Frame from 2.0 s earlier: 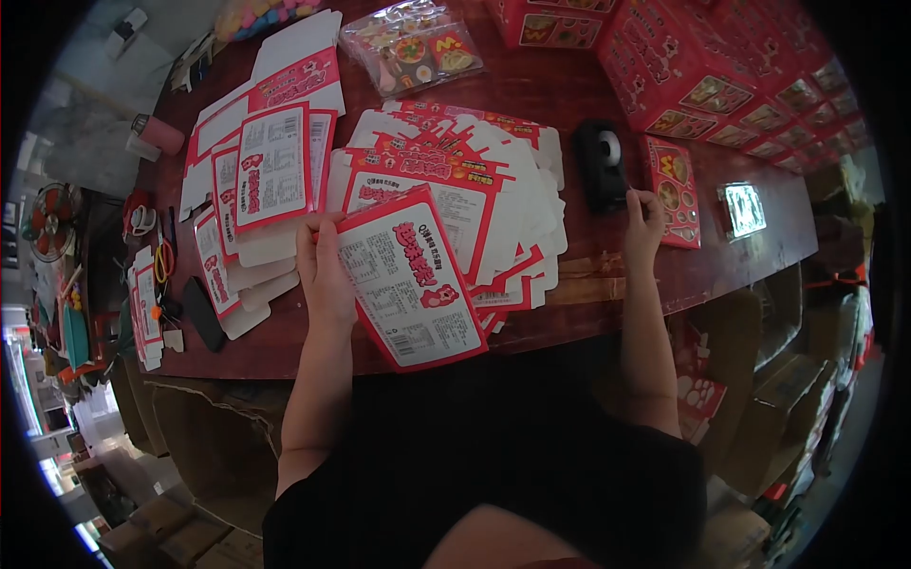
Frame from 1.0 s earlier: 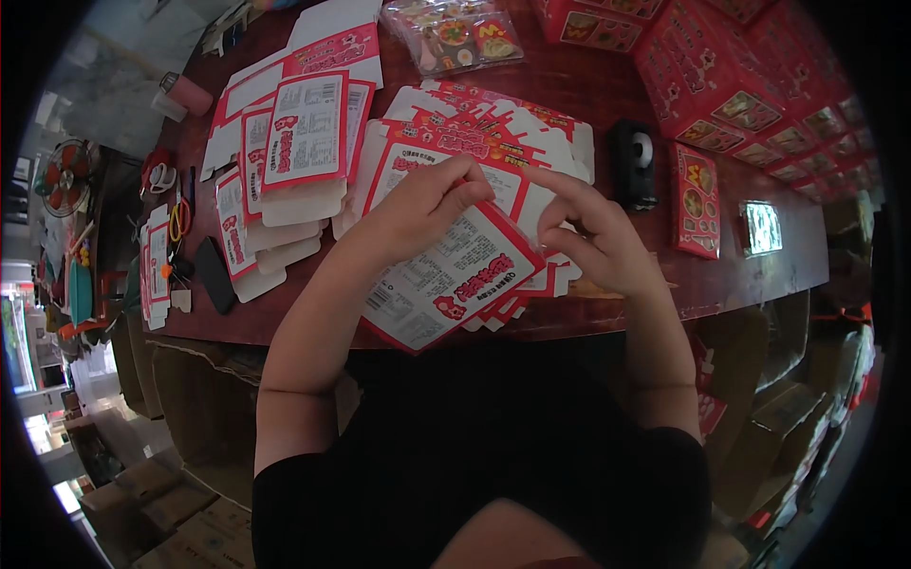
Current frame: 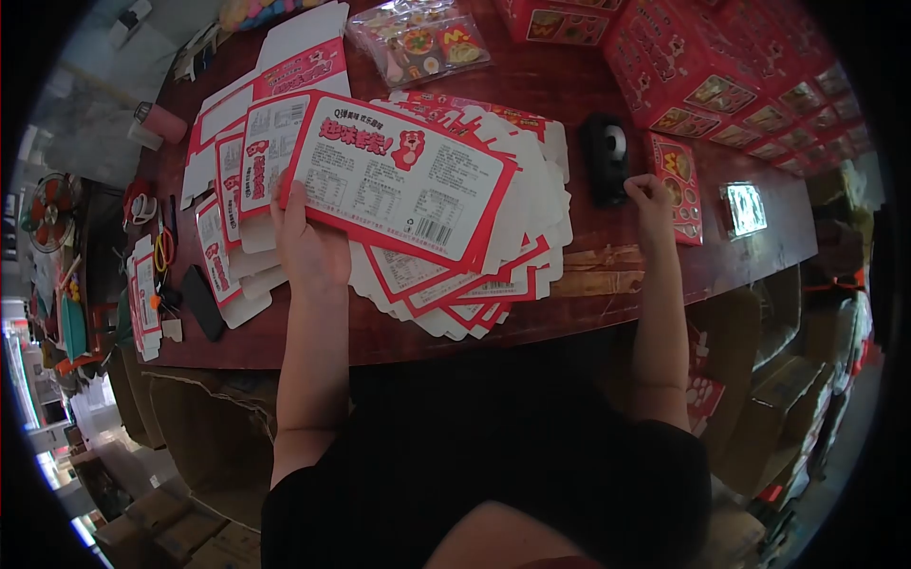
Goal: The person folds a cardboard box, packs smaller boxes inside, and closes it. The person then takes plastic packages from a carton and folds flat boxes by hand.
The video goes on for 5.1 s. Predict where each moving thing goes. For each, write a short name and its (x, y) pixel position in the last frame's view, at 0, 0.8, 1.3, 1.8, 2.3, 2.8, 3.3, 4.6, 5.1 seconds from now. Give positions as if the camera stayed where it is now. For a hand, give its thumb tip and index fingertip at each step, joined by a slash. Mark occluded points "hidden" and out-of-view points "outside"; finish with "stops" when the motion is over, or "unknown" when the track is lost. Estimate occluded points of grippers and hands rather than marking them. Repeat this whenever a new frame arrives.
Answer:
red and white candy box: (399, 179) (425, 175) (448, 181) (547, 170) (679, 181) (668, 179) (677, 182) stops
red and white candy box: (275, 151) (275, 151) (275, 151) (275, 151) (275, 151) (275, 151) (278, 152) (472, 256) (455, 272)
left hand: (294, 183)/(291, 166) (319, 182)/(311, 168) (339, 186)/(349, 165) (517, 288)/(541, 277) (152, 282)/(144, 281) (206, 281)/(182, 280) (243, 177)/(214, 168) (431, 181)/(427, 170) (417, 203)/(409, 188)
right hand: (629, 182)/(630, 182) (547, 224)/(559, 169) (551, 199)/(529, 164) (651, 219)/(633, 160) (710, 216)/(713, 206) (653, 177)/(658, 159) (607, 177)/(608, 157) (503, 158)/(481, 158) (468, 193)/(469, 187)

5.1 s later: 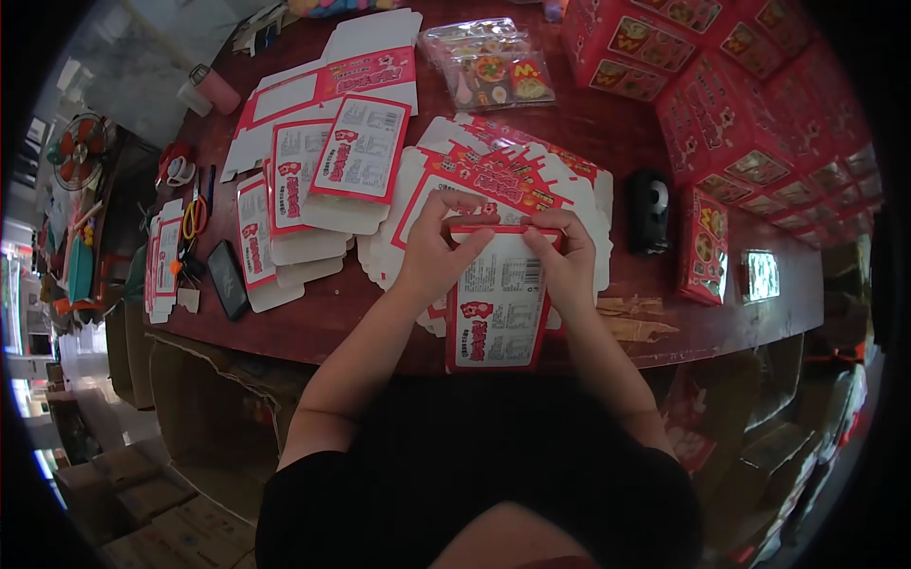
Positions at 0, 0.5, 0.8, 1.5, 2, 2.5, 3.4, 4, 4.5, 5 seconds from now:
red and white candy box: (500, 299) (490, 303) (466, 220) (513, 287) (501, 311) (501, 312) (452, 280) (464, 281) (471, 282) (484, 280)
left hand: (486, 229)/(480, 213) (469, 257)/(478, 236) (359, 183)/(374, 166) (490, 259)/(489, 233) (469, 253)/(457, 223) (482, 235)/(471, 222) (392, 199)/(408, 206) (408, 197)/(419, 206) (418, 194)/(426, 204) (475, 187)/(473, 195)
right hand: (532, 229)/(533, 223) (536, 244)/(524, 238) (611, 210)/(614, 179) (549, 268)/(548, 224) (559, 240)/(556, 232) (545, 242)/(551, 231) (667, 240)/(666, 237) (665, 242)/(665, 240) (665, 250)/(664, 248) (641, 262)/(641, 259)

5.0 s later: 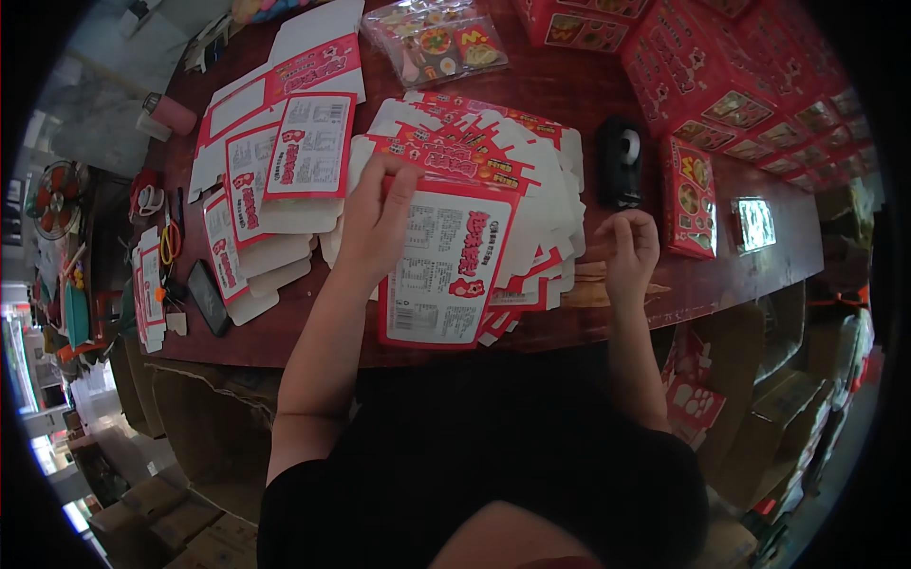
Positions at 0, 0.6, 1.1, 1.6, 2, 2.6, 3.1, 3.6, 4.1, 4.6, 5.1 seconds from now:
red and white candy box: (444, 263) (446, 287) (417, 234) (412, 169) (427, 162) (457, 170) (596, 166) (701, 197) stops
red and white candy box: (310, 144) (310, 144) (310, 144) (310, 144) (310, 144) (310, 144) (310, 144) (311, 145) (518, 256) (483, 278) (490, 283)
left hand: (409, 170)/(413, 178) (476, 202)/(467, 204) (339, 163)/(346, 158) (310, 186)/(309, 172) (322, 184)/(321, 169) (346, 181)/(357, 161) (511, 267)/(532, 197) (297, 147)/(254, 119) (476, 256)/(432, 151) (461, 221)/(439, 198) (467, 246)/(468, 210)
right hand: (617, 222)/(616, 220) (493, 228)/(477, 174) (643, 177)/(642, 172) (643, 194)/(643, 193) (593, 213)/(597, 201) (560, 181)/(544, 160) (667, 236)/(671, 186) (734, 224)/(748, 216) (567, 209)/(603, 139) (521, 215)/(525, 196) (531, 193)/(522, 191)

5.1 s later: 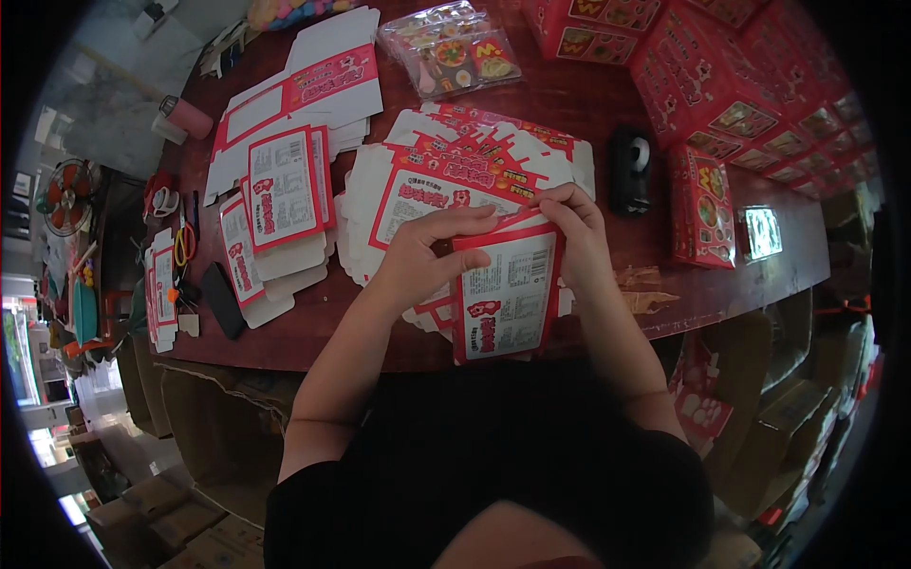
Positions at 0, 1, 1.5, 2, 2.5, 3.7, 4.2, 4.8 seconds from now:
red and white candy box: (507, 289) (494, 296) (495, 296) (484, 275) (542, 199) (508, 306) (496, 288) (455, 267)
left hand: (485, 253)/(487, 218) (469, 269)/(474, 233) (467, 264)/(472, 229) (429, 233)/(425, 203) (457, 239)/(402, 171) (483, 221)/(472, 206) (424, 218)/(432, 213) (377, 187)/(393, 196)
right hand: (546, 203)/(537, 201) (536, 248)/(539, 209) (546, 224)/(544, 216) (599, 212)/(577, 188) (572, 227)/(566, 196) (544, 214)/(548, 205) (607, 201)/(595, 181) (653, 195)/(652, 195)

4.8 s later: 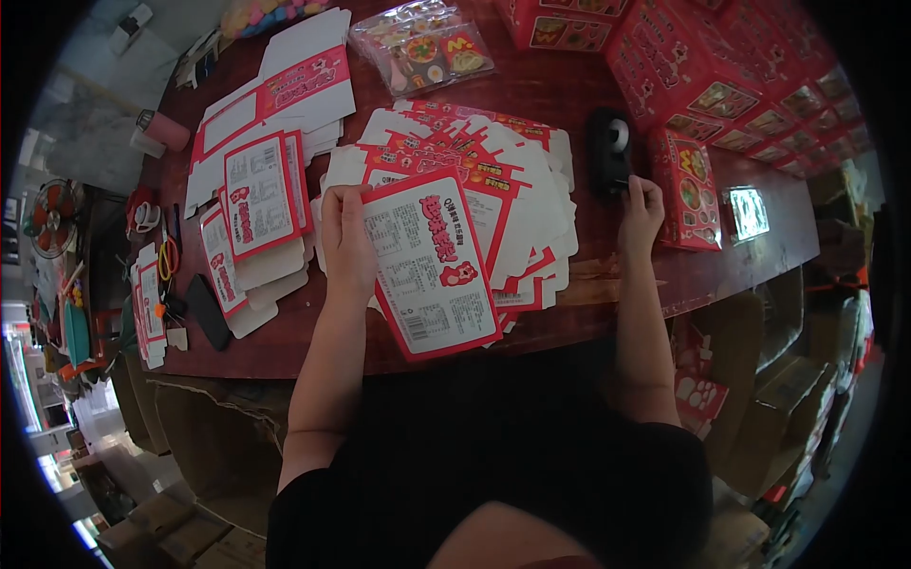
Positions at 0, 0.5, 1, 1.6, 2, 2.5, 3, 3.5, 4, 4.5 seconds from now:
red and white candy box: (430, 265) (435, 271) (444, 283) (424, 179) (415, 169) (414, 154) (433, 163) (454, 161) (557, 167) (692, 184)
left hand: (348, 189)/(365, 197) (404, 177)/(411, 188) (464, 200)/(455, 205) (306, 172)/(312, 148) (306, 184)/(315, 164) (304, 185)/(312, 165) (313, 186)/(325, 164) (330, 173)/(352, 151) (482, 257)/(494, 203) (259, 201)/(221, 188)
right hand: (633, 180)/(632, 180) (580, 218)/(577, 202) (485, 222)/(467, 163) (632, 175)/(630, 174) (638, 177)/(637, 177) (624, 195)/(620, 196) (544, 193)/(558, 139) (560, 182)/(544, 154) (680, 217)/(672, 174) (742, 228)/(747, 219)

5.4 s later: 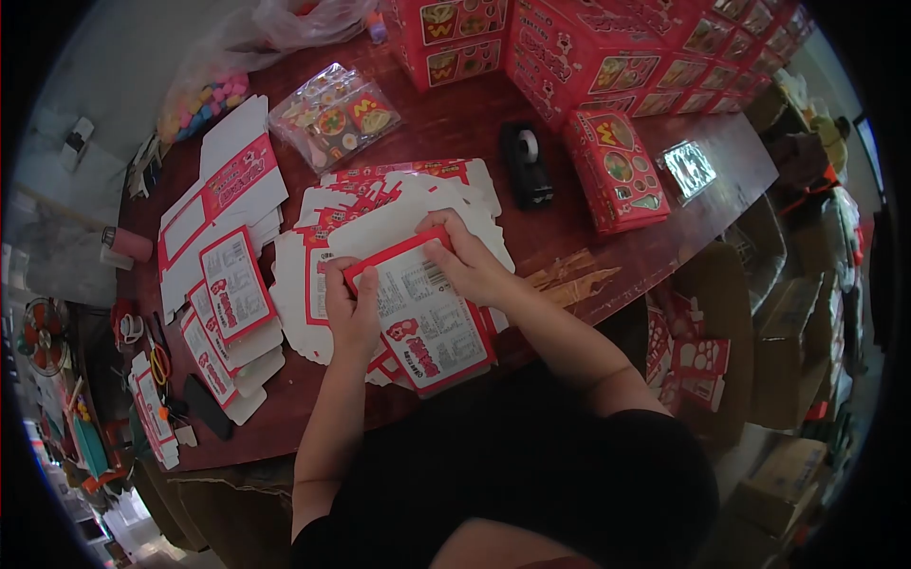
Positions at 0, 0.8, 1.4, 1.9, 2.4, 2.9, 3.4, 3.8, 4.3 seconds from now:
red and white candy box: (424, 312) (412, 332) (356, 288) (401, 302) (403, 348) (411, 361) (408, 352) (365, 331) (366, 329)
left hand: (372, 271)/(357, 258) (377, 270)/(376, 261) (309, 283)/(298, 266) (382, 305)/(343, 256) (380, 297)/(363, 279) (380, 289)/(357, 281) (377, 296)/(382, 288) (297, 281)/(307, 285) (289, 276)/(305, 280)
right hand: (427, 248)/(423, 232) (429, 234)/(424, 233) (486, 203)/(468, 192) (470, 259)/(462, 220) (442, 252)/(438, 238) (438, 254)/(441, 250) (450, 258)/(442, 255) (550, 174)/(549, 169) (550, 180)/(550, 180)

